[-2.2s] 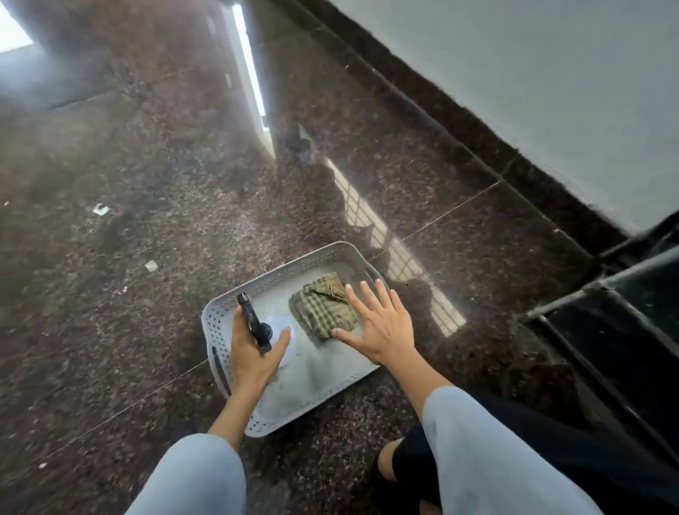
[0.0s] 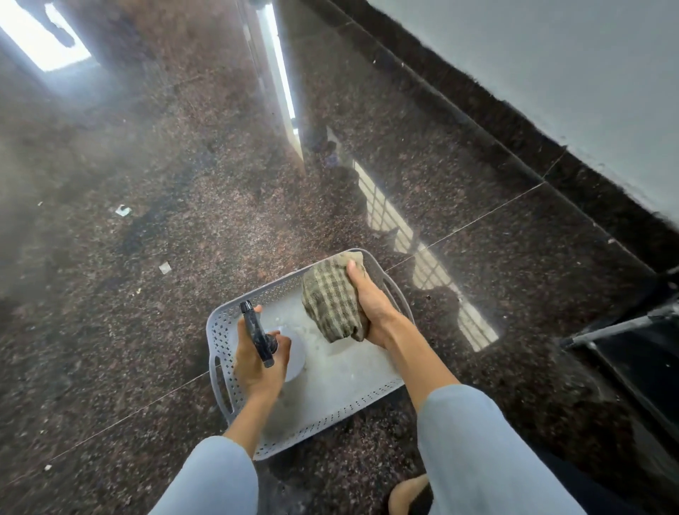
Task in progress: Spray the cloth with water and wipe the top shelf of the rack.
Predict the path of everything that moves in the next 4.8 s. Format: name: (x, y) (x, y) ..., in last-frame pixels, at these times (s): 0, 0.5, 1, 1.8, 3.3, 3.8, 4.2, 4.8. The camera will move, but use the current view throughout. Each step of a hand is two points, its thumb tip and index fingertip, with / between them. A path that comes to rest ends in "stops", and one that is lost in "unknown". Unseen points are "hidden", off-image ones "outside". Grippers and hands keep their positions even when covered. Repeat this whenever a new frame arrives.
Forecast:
white spray bottle with black trigger: (280, 350) (303, 367) (480, 418) outside hidden outside outside outside
olive checkered cloth: (334, 298) (467, 307) outside hidden hidden hidden hidden hidden
left hand: (288, 332)/(272, 312) (316, 341)/(312, 301) (530, 378)/(613, 319) outside unknown
right hand: (345, 263)/(329, 273) (502, 268)/(450, 276) outside unknown

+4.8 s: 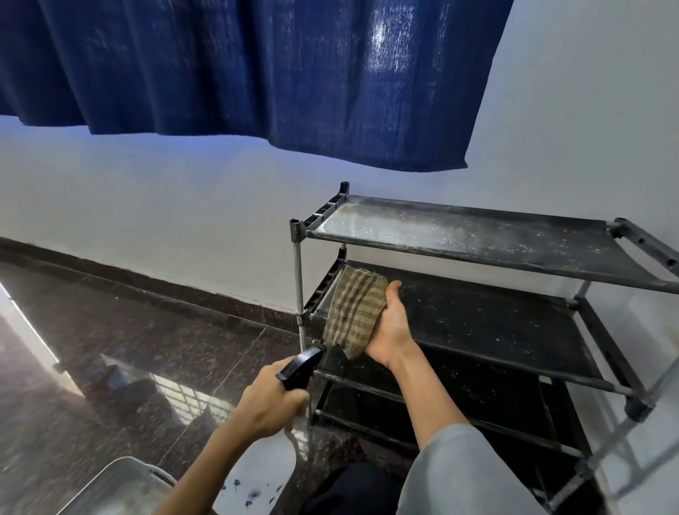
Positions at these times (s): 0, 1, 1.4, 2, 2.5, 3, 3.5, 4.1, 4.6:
white spray bottle with black trigger: (265, 451) (258, 442) (252, 440) (271, 448) (267, 444) (268, 442) (273, 439) (281, 434) (275, 438)
olive checkered cloth: (355, 310) (339, 324) (380, 318) (361, 337) (359, 313) (352, 312) stops
left hand: (300, 406)/(295, 393) (284, 394)/(285, 382) (282, 390)/(289, 375) (306, 401)/(311, 382) (305, 391)/(313, 375) (304, 390)/(302, 379) (311, 386)/(313, 375) (324, 382)/(335, 368) (315, 382)/(318, 371)
right hand: (397, 282)/(347, 286) (332, 326)/(335, 315) (383, 290)/(372, 287) (331, 335)/(363, 313) (390, 301)/(345, 285) (397, 292)/(342, 276) (399, 294)/(343, 278) stops

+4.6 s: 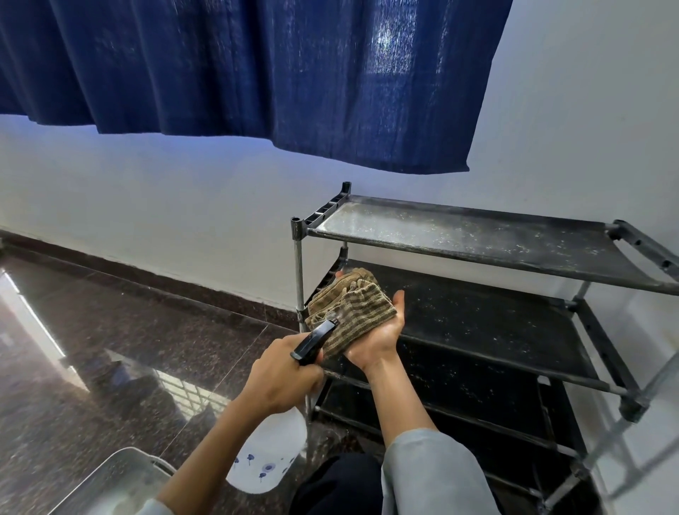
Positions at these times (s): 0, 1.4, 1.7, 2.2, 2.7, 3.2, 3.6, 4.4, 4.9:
white spray bottle with black trigger: (273, 428) (294, 396) (310, 353) (313, 305) (299, 244) (312, 250) (308, 259) (315, 262) (316, 262)
olive checkered cloth: (350, 309) (365, 310) (392, 304) (396, 283) (362, 179) (348, 231) (345, 229) (357, 229) (413, 234)
left hand: (312, 375)/(316, 365) (327, 332)/(322, 328) (324, 283)/(320, 281) (314, 229)/(314, 228) (300, 180)/(300, 177) (315, 194)/(316, 188) (312, 202)/(313, 198) (316, 209)/(317, 204) (316, 209)/(318, 203)
right hand: (396, 290)/(340, 279) (420, 298)/(356, 280) (443, 294)/(391, 271) (447, 273)/(394, 249) (387, 125)/(368, 142) (318, 223)/(316, 216) (330, 218)/(333, 214) (336, 224)/(333, 226) (393, 236)/(384, 231)

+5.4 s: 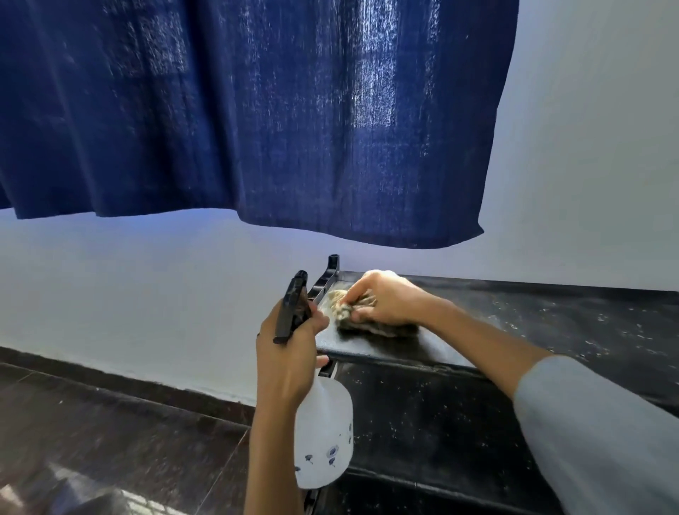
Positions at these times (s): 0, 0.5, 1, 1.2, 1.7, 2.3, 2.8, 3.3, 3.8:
white spray bottle with black trigger: (316, 406) (334, 411) (331, 419) (334, 417) (333, 415) (328, 414) (333, 418) (328, 415) (324, 419)
olive checkered cloth: (369, 317) (371, 326) (380, 333) (364, 318) (377, 327) (355, 283) (414, 336) (358, 285) (393, 292)
left hand: (321, 316)/(323, 313) (332, 330)/(332, 333) (336, 339)/(335, 342) (335, 337)/(338, 337) (334, 343)/(335, 341) (333, 343)/(336, 342) (333, 339)/(333, 340) (334, 344)/(332, 345) (333, 343)/(333, 350)
right hand: (346, 315)/(338, 303) (344, 330)/(333, 313) (353, 338)/(336, 324) (341, 319)/(336, 303) (352, 329)/(340, 322) (352, 279)/(346, 272) (391, 346)/(384, 321) (358, 285)/(352, 281) (390, 292)/(383, 285)

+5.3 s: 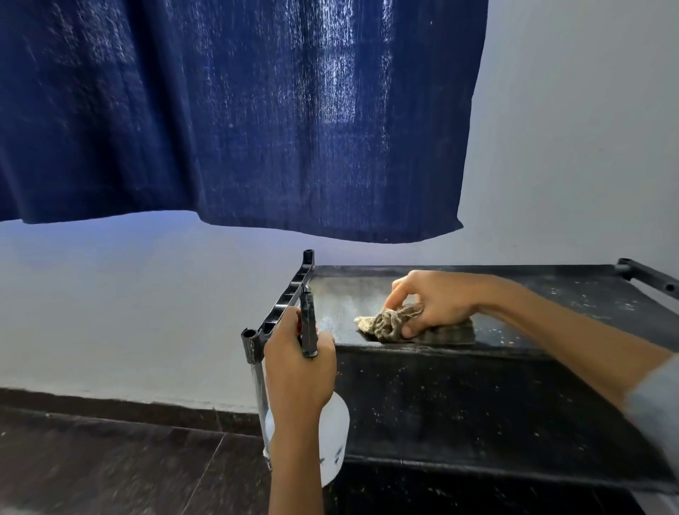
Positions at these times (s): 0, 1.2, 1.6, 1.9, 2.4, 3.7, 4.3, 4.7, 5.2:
white spray bottle with black trigger: (324, 412) (322, 412) (321, 410) (322, 412) (318, 410) (379, 418) (381, 417) (385, 418) (385, 412)
olive checkered cloth: (408, 326) (368, 291) (379, 326) (494, 330) (356, 326) (419, 304) (456, 330) (402, 296) (441, 325)
left hand: (314, 333)/(313, 336) (315, 333)/(314, 338) (314, 333)/(312, 337) (322, 334)/(317, 337) (310, 330)/(311, 338) (385, 331)/(389, 335) stops
right hand: (396, 334)/(379, 319) (356, 289)/(351, 275) (365, 327)/(343, 311) (484, 345)/(459, 329) (349, 332)/(330, 310) (424, 311)/(402, 292) (458, 338)/(428, 316) (400, 299)/(386, 280) (436, 327)/(411, 325)

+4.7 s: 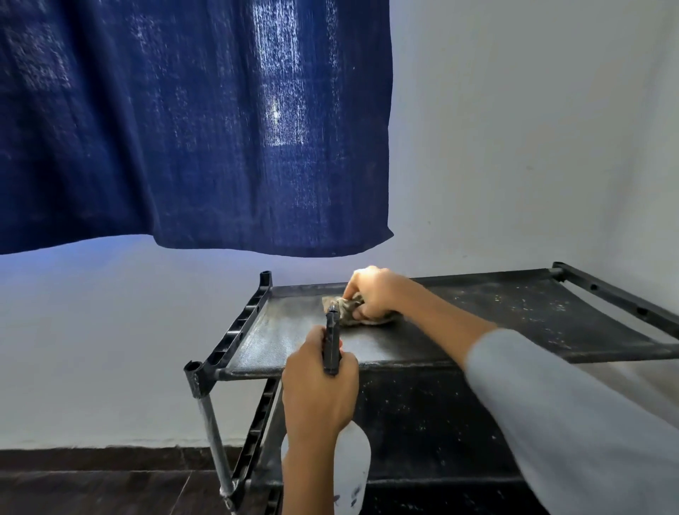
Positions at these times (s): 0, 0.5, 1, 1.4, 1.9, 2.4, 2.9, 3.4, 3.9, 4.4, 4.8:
white spray bottle with black trigger: (338, 440) (338, 434) (344, 437) (377, 432) (378, 433) (379, 432) (379, 433) (430, 432) (451, 442) (471, 446) (418, 425)
olive checkered cloth: (359, 312) (393, 339) (431, 337) (415, 310) (465, 342) (419, 295) (469, 330) (483, 290) (474, 289) (471, 291) (526, 267)
left hand: (340, 351)/(339, 358) (340, 351)/(337, 355) (348, 345)/(346, 354) (378, 345)/(379, 349) (379, 348)/(383, 348) (378, 347)/(380, 355) (378, 347)/(379, 354) (455, 375)/(459, 356) (459, 379)/(467, 378) (477, 383)/(483, 376) (427, 372)/(435, 358)
right hand: (356, 316)/(343, 297) (388, 341)/(366, 342) (436, 346)/(406, 330) (427, 315)/(403, 299) (470, 350)/(441, 337) (421, 305)/(408, 284) (471, 331)/(460, 334) (510, 248)/(458, 276) (505, 258)/(453, 272) (501, 259)/(449, 274) (524, 244)/(509, 247)

